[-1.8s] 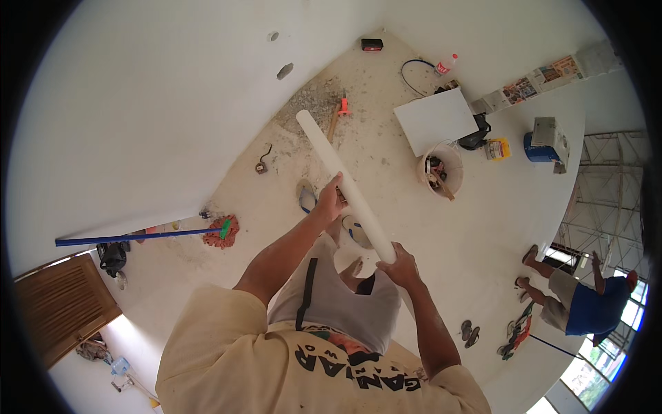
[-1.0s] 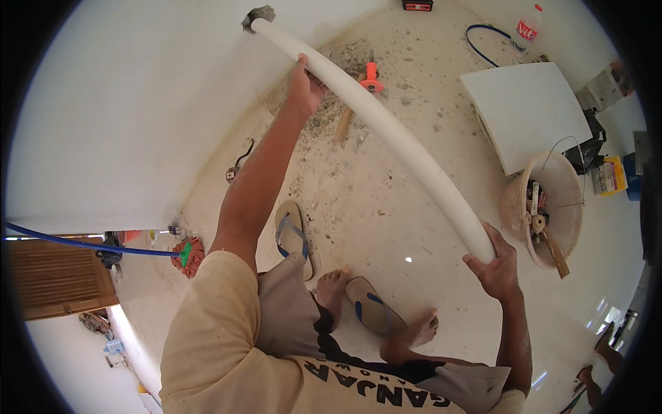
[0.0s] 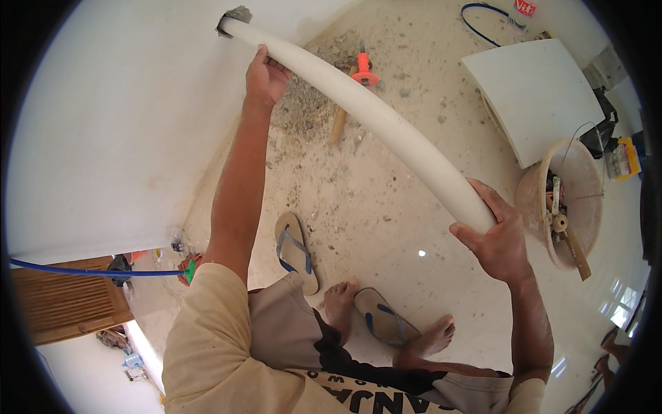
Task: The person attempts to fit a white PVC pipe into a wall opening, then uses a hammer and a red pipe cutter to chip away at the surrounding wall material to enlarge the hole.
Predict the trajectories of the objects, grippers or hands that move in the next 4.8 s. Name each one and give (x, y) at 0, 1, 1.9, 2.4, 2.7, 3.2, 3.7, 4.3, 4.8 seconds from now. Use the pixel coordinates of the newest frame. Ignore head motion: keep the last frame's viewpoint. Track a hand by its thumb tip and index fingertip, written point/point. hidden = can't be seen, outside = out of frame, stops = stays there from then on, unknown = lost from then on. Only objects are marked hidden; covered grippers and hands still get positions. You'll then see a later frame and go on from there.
white PVC pipe: (370, 112) (376, 94) (376, 88) (371, 105) (367, 111) (381, 107) (383, 111) (403, 122) (407, 129)
left hand: (261, 48)/(276, 45) (272, 49)/(287, 48) (276, 53)/(295, 54) (263, 47)/(287, 46) (265, 51)/(288, 49) (266, 49)/(287, 48) (267, 49)/(285, 48) (284, 51)/(303, 55) (296, 56)/(314, 61)
right hand: (459, 228)/(469, 183) (470, 201)/(476, 151) (470, 187)/(476, 138) (456, 205)/(462, 159) (454, 222)/(461, 169) (468, 207)/(472, 153) (469, 213)/(472, 161) (493, 231)/(499, 186) (502, 247)/(508, 204)

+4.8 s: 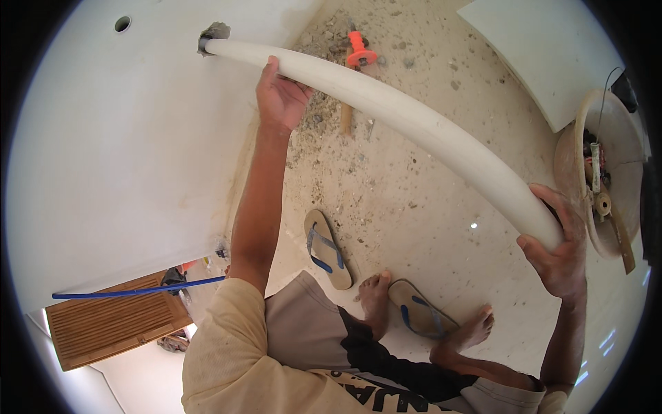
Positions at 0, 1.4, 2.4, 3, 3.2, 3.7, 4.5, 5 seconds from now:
white PVC pipe: (398, 111) (368, 93) (349, 126) (316, 148) (288, 156) (170, 210) (245, 212) (273, 236)
left hand: (269, 59)/(294, 56) (244, 54)/(267, 47) (312, 82)/(324, 81) (306, 109)/(317, 107) (288, 114)/(304, 112) (185, 133)/(211, 122) (281, 215)/(261, 198) (294, 238)/(277, 231)
right hand: (530, 243)/(535, 188) (484, 192)/(483, 126) (516, 253)/(525, 209) (493, 260)/(502, 224) (479, 266)/(489, 232) (470, 267)/(479, 235) (472, 256)/(479, 231) (477, 255)/(483, 233)

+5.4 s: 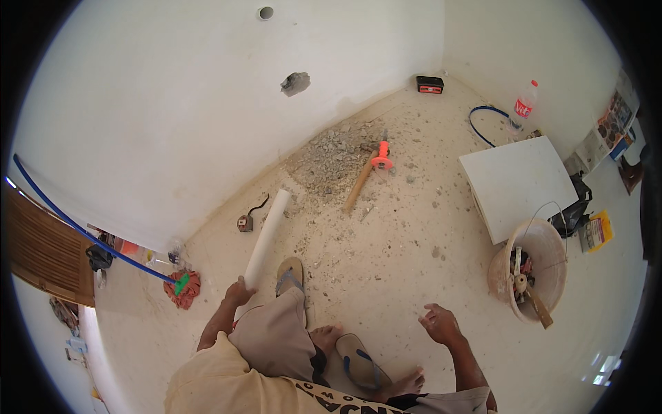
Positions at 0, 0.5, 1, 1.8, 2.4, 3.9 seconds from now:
white PVC pipe: (249, 279) (247, 293) (253, 283) (246, 299) stops
left hand: (256, 291)/(240, 280) (253, 300)/(239, 292) (262, 280)/(249, 272) (309, 300)/(305, 283) (345, 342)/(348, 332) (277, 229)/(290, 242)
right hand: (421, 321)/(428, 309) (421, 322)/(427, 309) (420, 324)/(426, 312) (424, 327)/(430, 316) (434, 318)/(437, 318) (376, 164)/(392, 157)

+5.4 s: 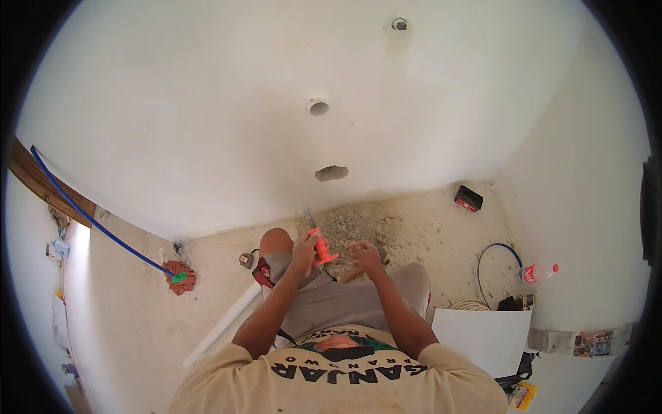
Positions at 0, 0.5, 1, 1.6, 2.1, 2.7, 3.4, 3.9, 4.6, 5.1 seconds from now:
chisel with orange-red hand guard: (319, 245) (317, 193) (332, 142) (336, 113) (329, 103) (327, 93) (321, 90) (319, 87) (330, 76) (326, 79)
wooden-handled ball-peen hammer: (364, 266) (362, 268) (388, 252) (482, 224) (490, 207) (487, 205) (402, 143) (398, 142) (442, 138) (477, 149)
left hand: (318, 233)/(322, 233) (314, 174)/(322, 179) (323, 122)/(339, 125) (318, 101)/(334, 99) (319, 97)/(332, 95) (323, 90)/(330, 89) (321, 88)/(326, 91) (320, 86)/(325, 86) (327, 71)/(329, 63) (333, 78)/(331, 74)
right hand: (352, 246)/(354, 247) (353, 271)/(359, 273) (385, 245)/(386, 246) (443, 209)/(463, 205) (456, 176)/(474, 175) (440, 167)/(446, 168) (396, 159)/(406, 151) (392, 151)/(404, 142) (422, 159)/(432, 147) (457, 145)/(472, 132)

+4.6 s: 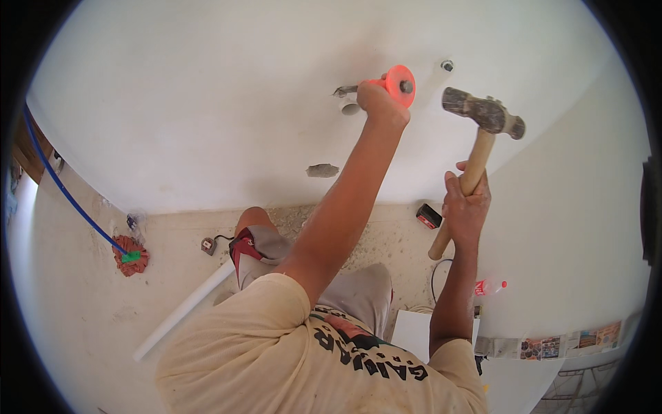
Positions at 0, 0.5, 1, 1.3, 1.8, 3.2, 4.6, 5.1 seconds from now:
chisel with orange-red hand guard: (383, 85) (381, 86) (379, 77) (384, 78) (382, 81) (376, 125) (382, 112) (384, 108)
wooden-handled ball-peen hammer: (475, 166) (510, 180) (456, 135) (504, 130) (478, 124) (514, 250) (475, 211) (474, 205)
left hand: (370, 77)/(376, 71) (376, 86)/(375, 82) (372, 79)/(370, 78) (376, 81)/(376, 72) (374, 83)/(374, 77) (364, 107)/(374, 114) (365, 99)/(379, 102) (365, 96)/(381, 97)
right hand: (448, 176)/(455, 168) (490, 174)/(497, 167) (441, 142)/(447, 137) (472, 116)/(479, 117) (449, 120)/(456, 119) (497, 220)/(513, 222) (446, 200)/(454, 198) (448, 196)/(453, 198)

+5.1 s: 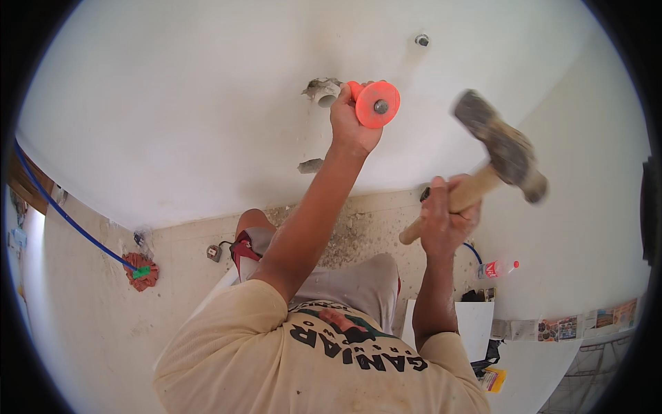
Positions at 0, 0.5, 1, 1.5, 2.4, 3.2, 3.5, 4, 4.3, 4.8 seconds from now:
chisel with orange-red hand guard: (364, 97) (364, 95) (364, 95) (373, 80) (379, 113) (381, 101) (379, 99) (379, 100) (378, 100) (389, 118)
wooden-handled ball-peen hammer: (468, 191) (466, 176) (445, 167) (433, 173) (490, 234) (418, 181) (497, 216) (496, 200) (431, 182) (463, 204)
left hand: (343, 87)/(358, 86) (343, 87)/(358, 84) (342, 88)/(359, 84) (354, 77)/(368, 79) (364, 95)/(376, 103) (363, 87)/(377, 95) (360, 88)/(374, 91) (356, 87)/(372, 94) (361, 90)/(376, 93) (372, 101)/(382, 108)
right hand: (437, 184)/(444, 186) (437, 177)/(445, 176) (424, 172)/(432, 166) (414, 182)/(422, 175) (469, 216)/(478, 214) (405, 178)/(412, 177) (458, 186)/(466, 184) (461, 178)/(470, 181) (418, 183)/(423, 176) (444, 205)/(451, 197)

